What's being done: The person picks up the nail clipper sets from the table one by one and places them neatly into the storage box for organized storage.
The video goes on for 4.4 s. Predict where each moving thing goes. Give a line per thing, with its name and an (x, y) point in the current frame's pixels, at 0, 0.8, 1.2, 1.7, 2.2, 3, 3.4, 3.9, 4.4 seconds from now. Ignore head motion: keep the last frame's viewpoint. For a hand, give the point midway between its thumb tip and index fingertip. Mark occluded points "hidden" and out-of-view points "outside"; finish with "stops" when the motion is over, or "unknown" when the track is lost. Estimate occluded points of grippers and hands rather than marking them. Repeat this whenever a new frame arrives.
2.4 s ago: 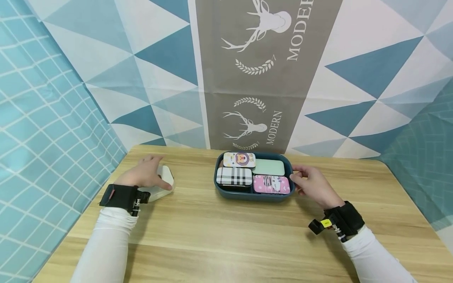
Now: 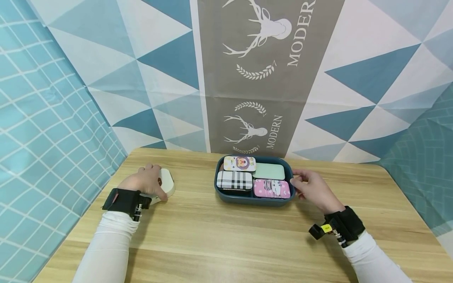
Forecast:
cream square nail clipper case with brown label: (161, 183) (161, 184) (161, 182) (162, 181) (163, 180) (165, 178) (167, 175) (172, 171) (178, 168)
left hand: (158, 193) (157, 193) (158, 192) (157, 192) (157, 189) (160, 182) (162, 180) (167, 177) (175, 170)

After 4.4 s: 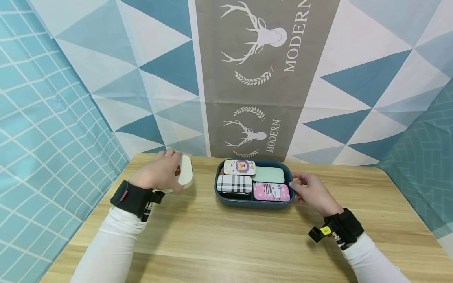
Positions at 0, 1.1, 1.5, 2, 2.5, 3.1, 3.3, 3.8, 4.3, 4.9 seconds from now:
cream square nail clipper case with brown label: (179, 171) (193, 168) (198, 167) (207, 167) (219, 165) (230, 163) (234, 163) (244, 164) (255, 165) (263, 167)
left hand: (176, 174) (187, 172) (192, 172) (204, 169) (218, 170) (229, 167) (233, 166) (243, 167) (254, 169) (263, 171)

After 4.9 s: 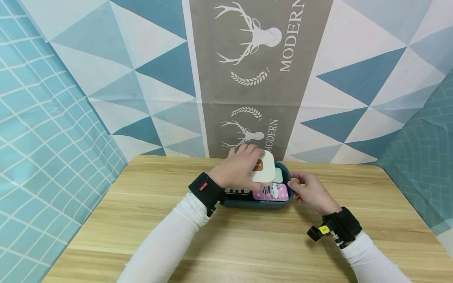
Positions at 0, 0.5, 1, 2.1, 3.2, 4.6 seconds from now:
cream square nail clipper case with brown label: (260, 167) (268, 168) (273, 169) (277, 168) (276, 174) (277, 178)
left hand: (261, 171) (267, 171) (272, 172) (278, 171) (276, 177) (275, 184)

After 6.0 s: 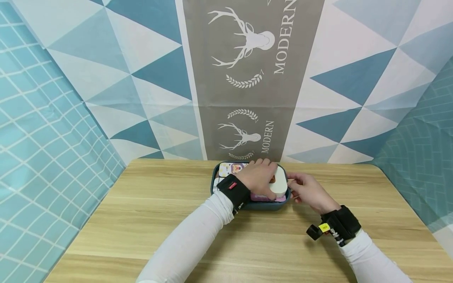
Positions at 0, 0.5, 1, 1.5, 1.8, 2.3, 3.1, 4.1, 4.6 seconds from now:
left hand: (272, 185) (271, 187) (272, 185) (272, 185) (270, 182) (265, 177) (251, 174) (229, 174) unknown

